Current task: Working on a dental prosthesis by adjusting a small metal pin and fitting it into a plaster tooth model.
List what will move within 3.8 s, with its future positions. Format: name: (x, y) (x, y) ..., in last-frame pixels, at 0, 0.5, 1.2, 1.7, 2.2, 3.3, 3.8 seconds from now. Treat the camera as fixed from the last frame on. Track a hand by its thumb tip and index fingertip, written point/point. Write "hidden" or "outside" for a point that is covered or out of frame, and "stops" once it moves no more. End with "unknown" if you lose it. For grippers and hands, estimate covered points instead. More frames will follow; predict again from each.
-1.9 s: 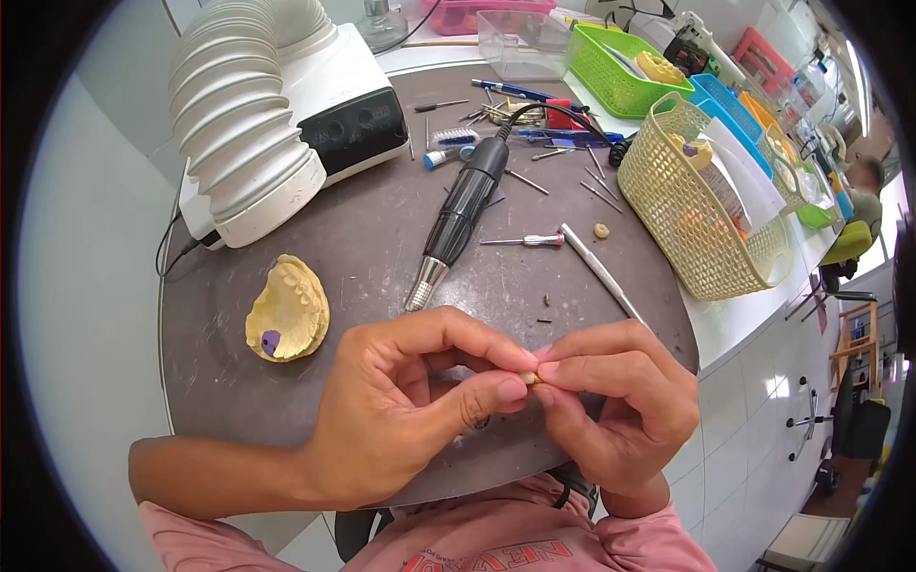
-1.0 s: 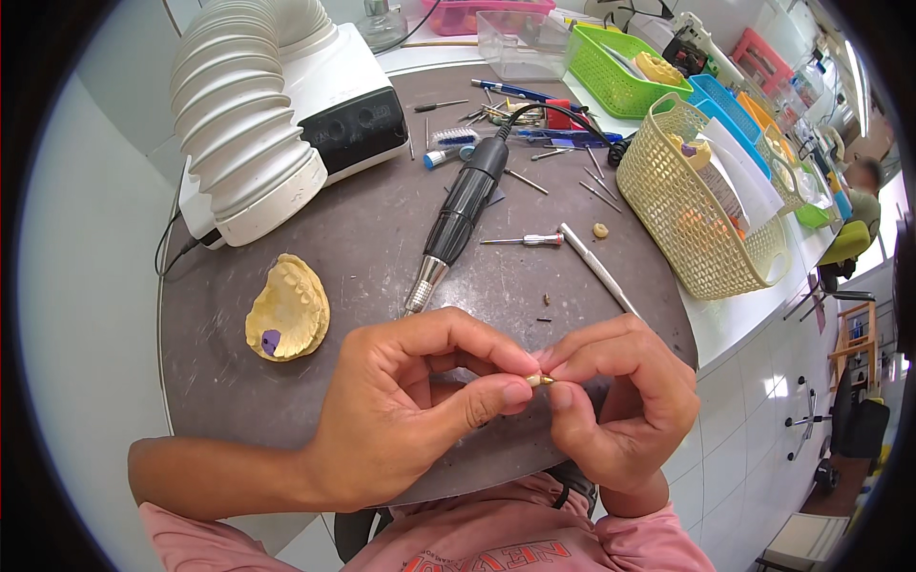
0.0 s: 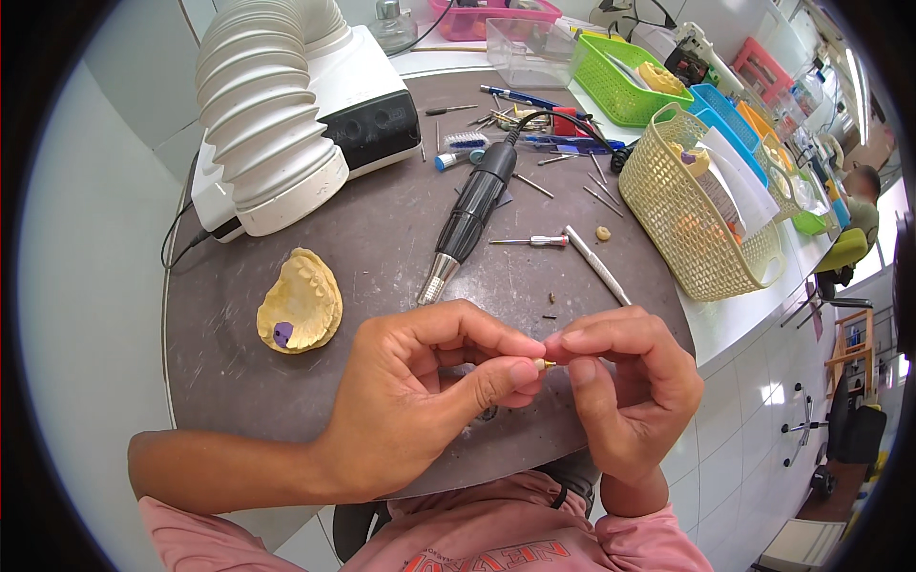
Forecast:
small ivory tooth crown: (540, 365) (547, 362) (546, 362) (543, 361) (536, 357) (577, 353) (580, 335)
small metal pin: (551, 363) (555, 367) hidden hidden hidden hidden (572, 345)
left hand: (524, 371)/(525, 349) (533, 362)/(529, 344) (530, 368)/(532, 347) (525, 368)/(527, 351) (525, 363)/(523, 344) (376, 416)/(324, 367) (316, 342)/(285, 264)
right hand: (559, 359)/(567, 337) (547, 366)/(550, 343) (552, 365)/(558, 353) (549, 367)/(557, 355) (540, 367)/(549, 346) (570, 358)/(582, 331) (584, 347)/(567, 314)

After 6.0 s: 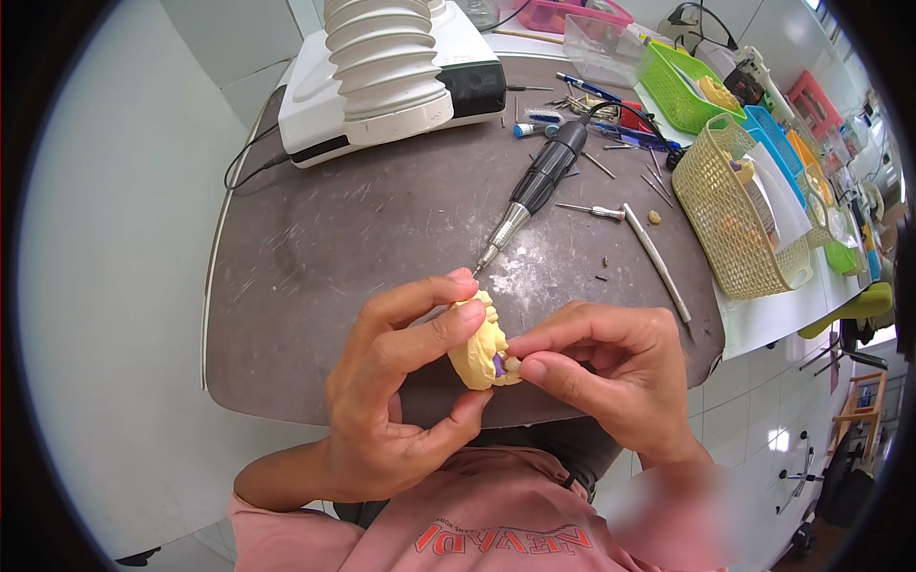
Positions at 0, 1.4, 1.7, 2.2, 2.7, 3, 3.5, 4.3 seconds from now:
yellow plaster dental model with purple insert: (481, 345) (498, 359) (513, 345) (530, 347) (516, 334) stops
small ivory tooth crown: (512, 363) (532, 360) (539, 352) (557, 344) (551, 342) stops
left hand: (480, 388)/(475, 312) (505, 411)/(482, 306) (536, 393)/(511, 317) (547, 388)/(530, 315) (545, 386)/(538, 341) (544, 389)/(538, 346) (542, 391)/(530, 348) (538, 391)/(529, 345)
right hand: (522, 368)/(508, 345) (542, 356)/(528, 348) (554, 352)/(544, 336) (568, 345)/(558, 331) (558, 340)/(551, 327) stops

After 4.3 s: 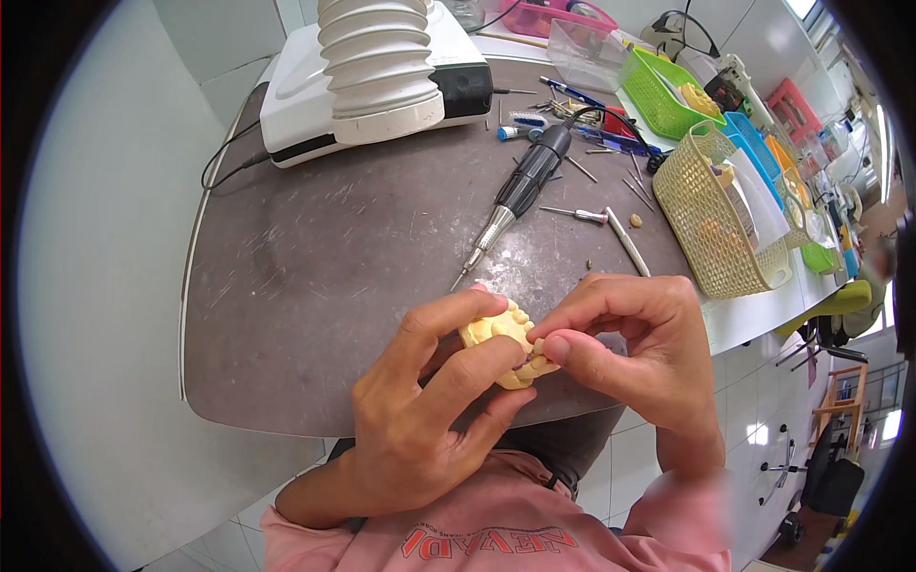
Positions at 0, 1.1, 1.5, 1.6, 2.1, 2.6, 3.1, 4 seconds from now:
yellow plaster dental model with purple insert: (502, 336) (511, 355) (514, 333) (516, 333) (523, 352) (523, 312) (507, 312) (511, 311)
small ivory tooth crown: (538, 346) (538, 364) (545, 331) (544, 332) (548, 349) (542, 346) (515, 369) (532, 368)
left hand: (527, 393)/(520, 348) (536, 399)/(502, 317) (543, 374)/(507, 276) (542, 373)/(504, 277) (540, 385)/(531, 319) (533, 368)/(527, 324) (495, 371)/(493, 340) (502, 371)/(498, 363)
right hand: (546, 346)/(537, 330) (550, 363)/(543, 355) (572, 321)/(555, 317) (567, 334)/(553, 322) (561, 350)/(550, 334) (554, 355)/(544, 331) (530, 377)/(521, 356) (537, 374)/(528, 349)

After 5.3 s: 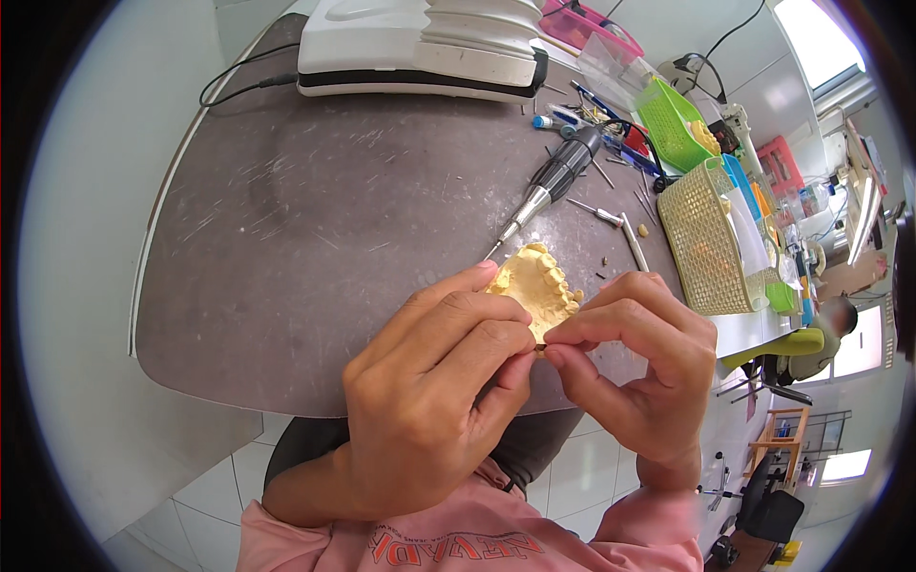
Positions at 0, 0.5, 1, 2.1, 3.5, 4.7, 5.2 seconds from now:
yellow plaster dental model with purple insert: (535, 290) (537, 295) (539, 298) (565, 291) (563, 291) (542, 300) (544, 301)
small metal pin: (540, 347) (551, 337) (551, 337) (579, 325) (576, 321) (560, 316) (567, 313)
left hand: (510, 349)/(517, 339) (511, 357)/(521, 307) (516, 355)/(518, 277) (551, 339)/(573, 285) (545, 341)/(562, 280) (562, 347)/(541, 244) (567, 355)/(542, 244)
right hand: (550, 354)/(562, 335) (561, 336)/(576, 329) (574, 342)/(579, 333) (595, 332)/(599, 318) (590, 325)/(597, 310) (572, 337)/(574, 307) (586, 332)/(583, 311)

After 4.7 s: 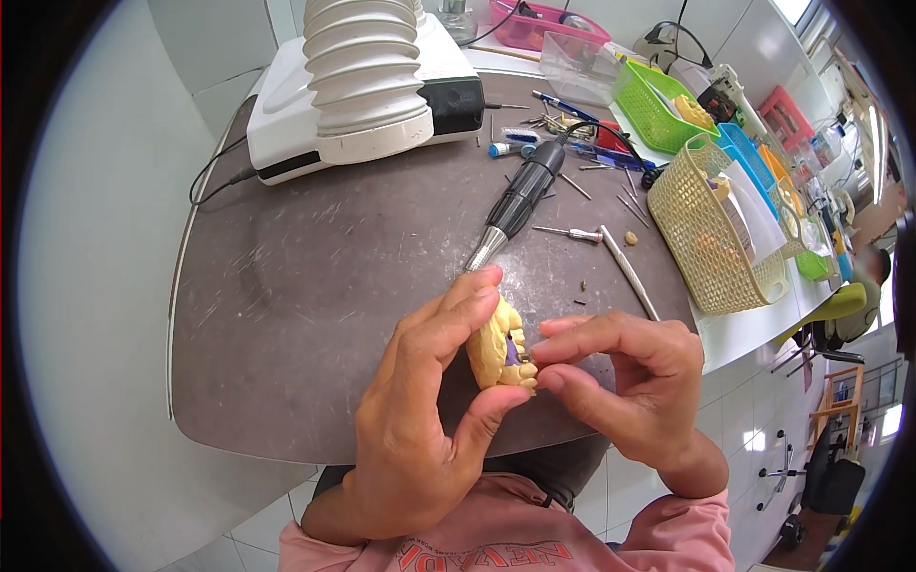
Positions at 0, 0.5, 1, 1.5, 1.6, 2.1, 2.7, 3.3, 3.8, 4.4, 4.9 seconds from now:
yellow plaster dental model with purple insert: (498, 347) (500, 348) (514, 358) (519, 361) (518, 361) (523, 363) (512, 364) (520, 368) (527, 370) (515, 361) (489, 393)
small metal pin: (525, 357) (528, 355) (540, 369) hidden hidden hidden (537, 376) (543, 380) (547, 386) hidden hidden
left hand: (530, 388)/(486, 294) (536, 396)/(487, 294) (549, 401)/(510, 307) (551, 403)/(519, 315) (549, 402)/(518, 317) (554, 408)/(523, 321) (548, 410)/(511, 323) unknown
right hand: (541, 377)/(537, 348) (550, 372)/(543, 352) (552, 368)/(549, 359) (551, 370)/(551, 367) (550, 368)/(551, 367) (560, 376)/(564, 369) (551, 374)/(559, 380) (553, 375)/(551, 374) (557, 389)/(563, 378) (544, 394)/(555, 382) (527, 434)/(535, 415)

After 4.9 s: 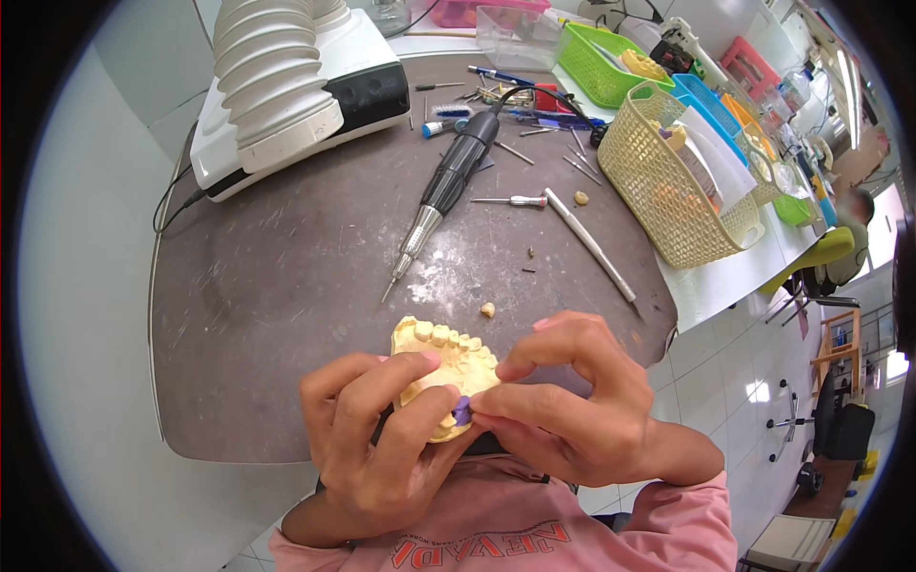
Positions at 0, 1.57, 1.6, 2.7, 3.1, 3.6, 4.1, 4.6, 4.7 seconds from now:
yellow plaster dental model with purple insert: (445, 373) (472, 344) (472, 344) (472, 345) (473, 343) (472, 342) (474, 343) (463, 345) (461, 346)
small metal pin: hidden (509, 382) (509, 382) (505, 385) (507, 383) (511, 382) (500, 374) (487, 365) (485, 364)
left hand: (483, 413)/(452, 384) (504, 421)/(474, 365) (504, 421)/(474, 365) (498, 420)/(469, 365) (501, 422)/(470, 366) (501, 421)/(473, 362) (502, 423)/(476, 369) (486, 404)/(435, 346) (484, 402)/(431, 345)
right hand: (489, 412)/(490, 392) (520, 382)/(521, 366) (519, 383)/(520, 367) (522, 384)/(522, 370) (524, 384)/(523, 369) (530, 385)/(522, 370) (528, 389)/(520, 375) (500, 392)/(501, 351) (501, 387)/(500, 345)

